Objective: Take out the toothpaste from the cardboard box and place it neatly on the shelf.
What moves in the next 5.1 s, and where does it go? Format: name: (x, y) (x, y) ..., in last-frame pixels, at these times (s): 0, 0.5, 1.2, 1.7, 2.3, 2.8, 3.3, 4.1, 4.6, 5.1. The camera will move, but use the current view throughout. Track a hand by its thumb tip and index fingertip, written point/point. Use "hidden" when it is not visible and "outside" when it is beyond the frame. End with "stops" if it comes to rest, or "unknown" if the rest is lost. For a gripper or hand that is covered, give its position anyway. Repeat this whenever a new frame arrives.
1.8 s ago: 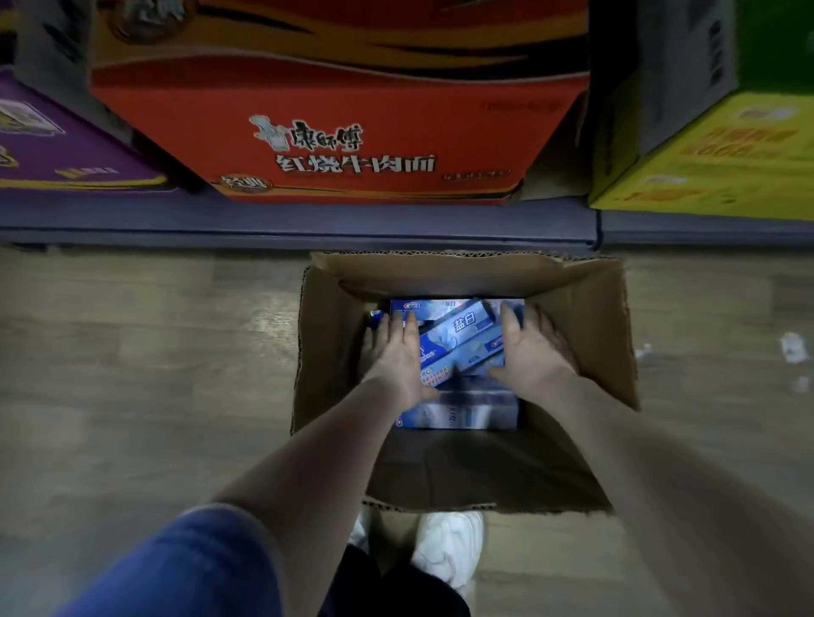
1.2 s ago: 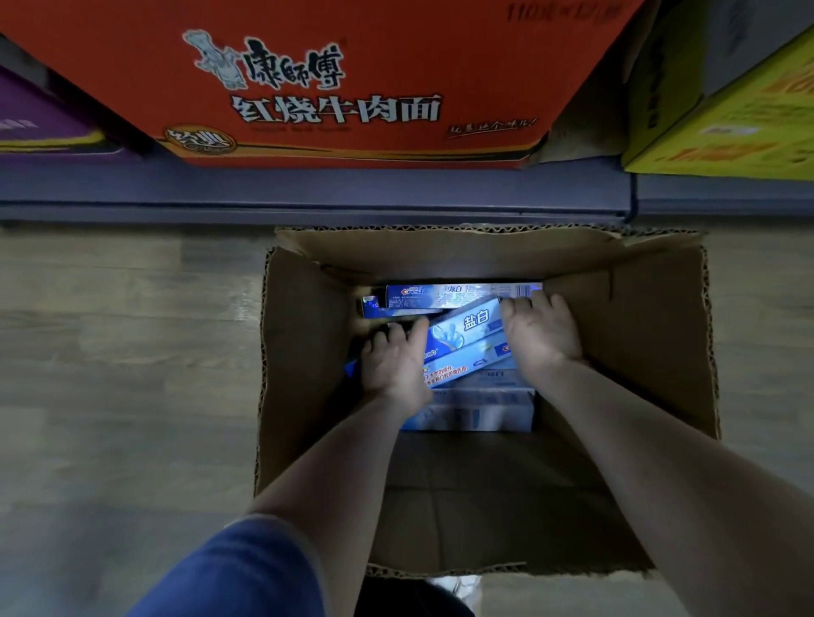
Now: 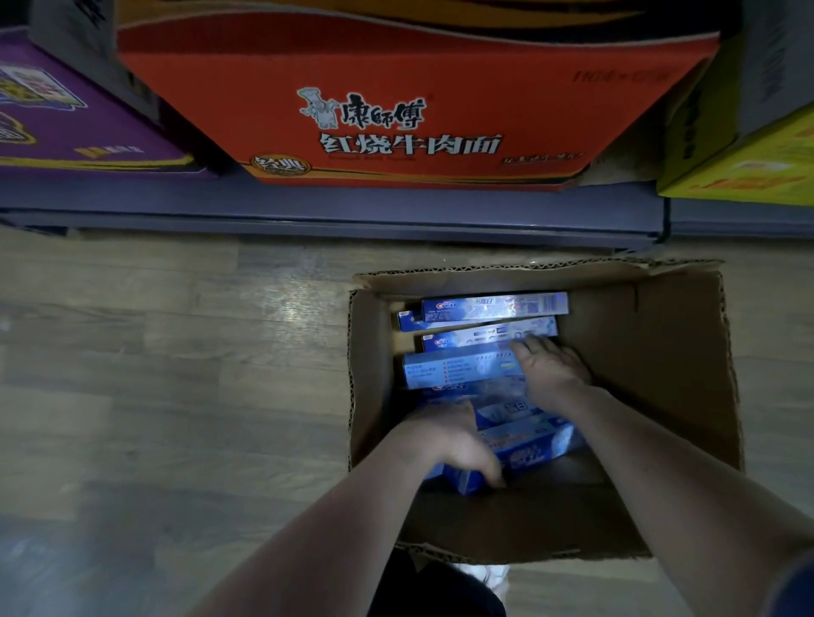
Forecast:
blue Crest toothpaste box: (468, 366) (463, 373) (530, 342) hidden hidden hidden hidden hidden hidden hidden
blue Crest toothpaste box: (471, 415) (478, 412) (487, 433) hidden hidden hidden hidden hidden hidden hidden
blue Crest toothpaste box: (506, 452) (511, 445) (565, 482) hidden hidden hidden hidden hidden hidden hidden
left hand: (509, 478)/(476, 404) (576, 472)/(517, 424) (521, 477)/(520, 379) unknown
right hand: (533, 380)/(512, 335) (496, 381)/(499, 349) (589, 345)/(573, 289) unknown

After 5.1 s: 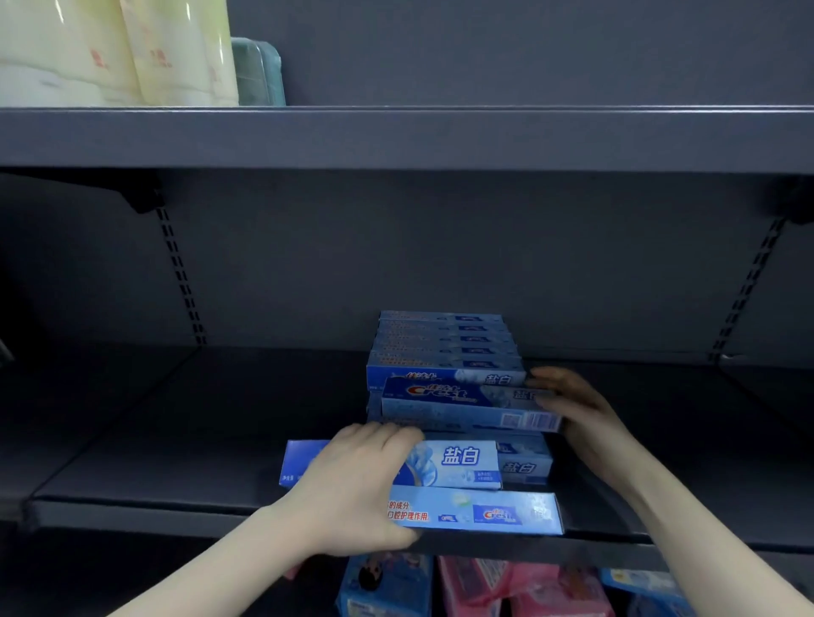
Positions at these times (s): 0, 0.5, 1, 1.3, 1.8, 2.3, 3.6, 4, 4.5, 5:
blue Crest toothpaste box: (471, 405) (467, 407) (459, 401) (449, 391) (449, 376) stops
blue Crest toothpaste box: (392, 463) (399, 465) (402, 457) (404, 443) (420, 425) (426, 409) (452, 409) (448, 408) (449, 394) (449, 394)
blue Crest toothpaste box: (448, 509) (457, 512) (458, 504) (458, 487) (476, 467) (471, 457) (445, 484) (443, 472) (453, 439) (452, 436)
left hand: (425, 522)/(428, 443) (432, 529)/(433, 450) (435, 515)/(437, 444) (438, 499)/(438, 441) (454, 479)/(448, 422) (451, 465)/(449, 401) (417, 500)/(399, 454) (418, 491)/(400, 448) (425, 466)/(403, 429) (408, 452)/(404, 414)
right hand: (529, 402)/(528, 378) (527, 405)/(532, 387) (513, 409)/(526, 381) (501, 400)/(524, 375) (507, 414)/(501, 410) (508, 414)/(502, 404) (524, 423)/(524, 388) (517, 420)/(535, 393) (529, 468)/(529, 418) (528, 450)/(532, 414)

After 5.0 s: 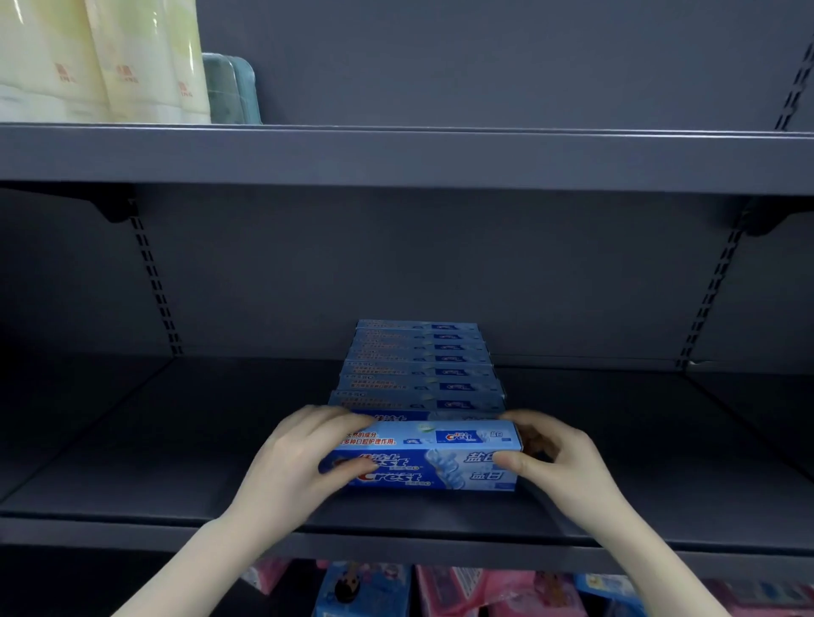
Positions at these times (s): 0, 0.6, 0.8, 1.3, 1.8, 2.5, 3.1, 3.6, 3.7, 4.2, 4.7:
left hand: (374, 460)/(372, 423) (383, 441)/(382, 412) (379, 440)/(331, 374) (351, 410)/(330, 385) (345, 412)/(345, 384) (376, 444)/(334, 374) outside/(509, 571) outside outside outside outside
right hand: (493, 457)/(496, 421) (493, 451)/(504, 418) (494, 449)/(513, 407) (498, 404)/(502, 385) (509, 410)/(481, 394) (497, 428)/(524, 402) outside/(610, 575) outside outside outside outside

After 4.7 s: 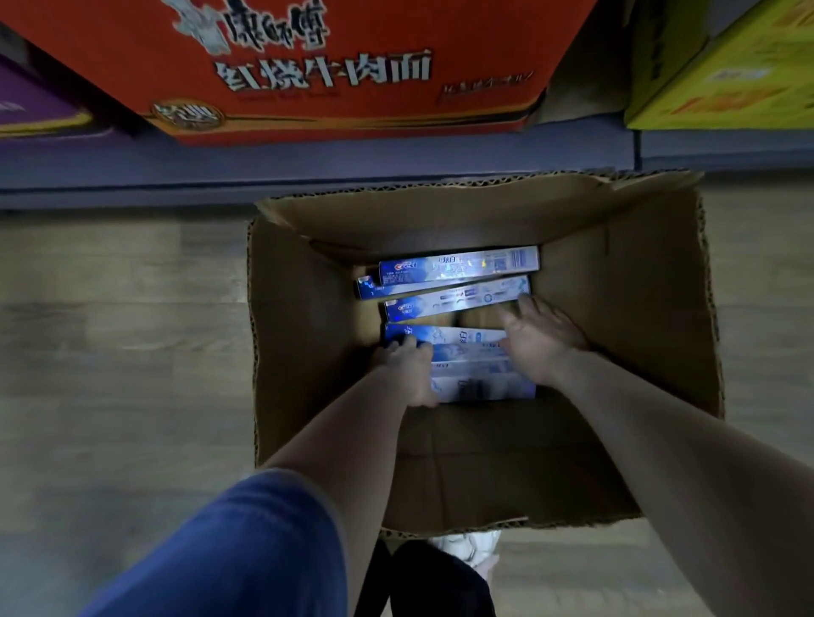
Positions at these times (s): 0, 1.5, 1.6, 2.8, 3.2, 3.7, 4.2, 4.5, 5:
shiny silver-blue Crest toothpaste box: (464, 366) (604, 393) outside hidden hidden hidden hidden hidden hidden
left hand: (438, 399)/(427, 345) (521, 512)/(419, 374) outside/(431, 377) unknown
right hand: (508, 336)/(495, 302) (593, 285)/(612, 286) unknown

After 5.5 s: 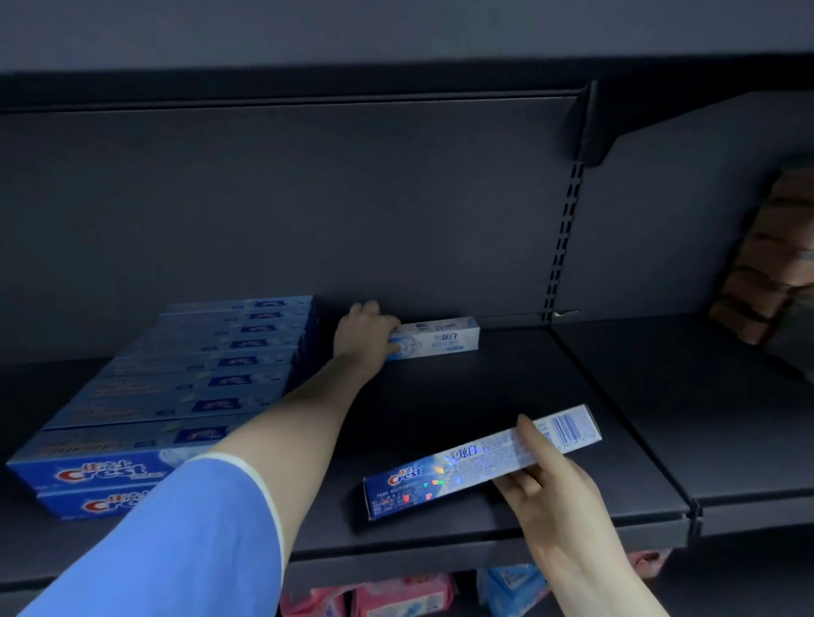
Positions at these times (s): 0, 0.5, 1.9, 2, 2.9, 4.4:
shiny silver-blue Crest toothpaste box: (415, 340) (412, 329) (418, 324) stops
shiny silver-blue Crest toothpaste box: (482, 463) (481, 465) (482, 435) (476, 434) (449, 438) (415, 352)
left hand: (398, 339)/(396, 320) (376, 348)/(386, 318) (484, 463)/(467, 369) (462, 498)/(455, 394) (409, 469)/(399, 386) (365, 352)/(345, 307)
right hand: (514, 421)/(505, 425) (514, 424)/(499, 423) (503, 407)/(500, 411) (500, 403)/(499, 407) (511, 430)/(520, 386) (473, 367)/(459, 342)

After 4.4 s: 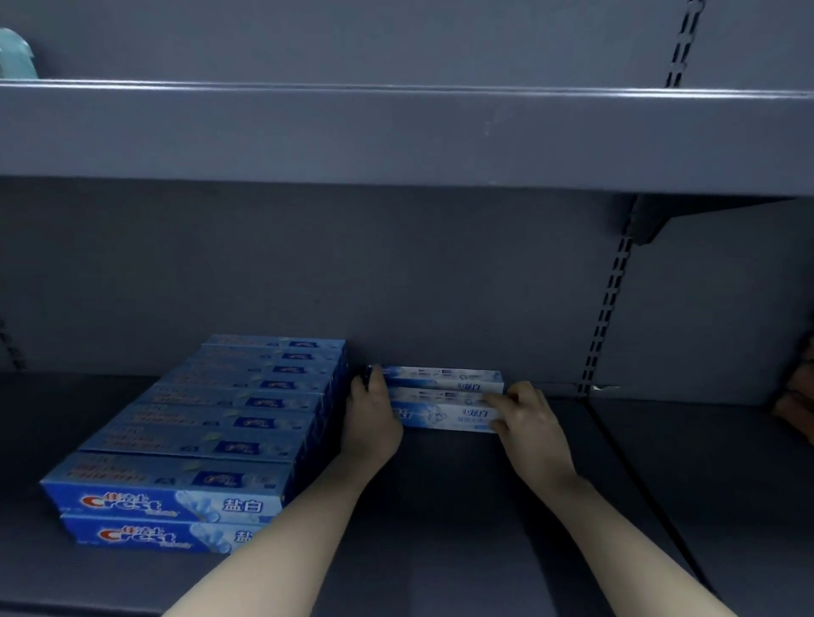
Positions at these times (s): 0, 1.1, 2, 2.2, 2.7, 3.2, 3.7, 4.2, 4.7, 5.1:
shiny silver-blue Crest toothpaste box: (440, 411) (461, 400) (457, 401) (457, 401) (457, 401) (457, 401) hidden hidden hidden hidden
left hand: (389, 405)/(375, 356) (398, 403)/(390, 365) (436, 469)/(392, 409) (450, 515)/(400, 450) outside/(416, 615) outside outside outside outside outside
right hand: (499, 436)/(487, 407) (514, 408)/(518, 373) (513, 463)/(548, 419) (516, 500)/(546, 448) outside/(578, 587) outside outside outside outside outside

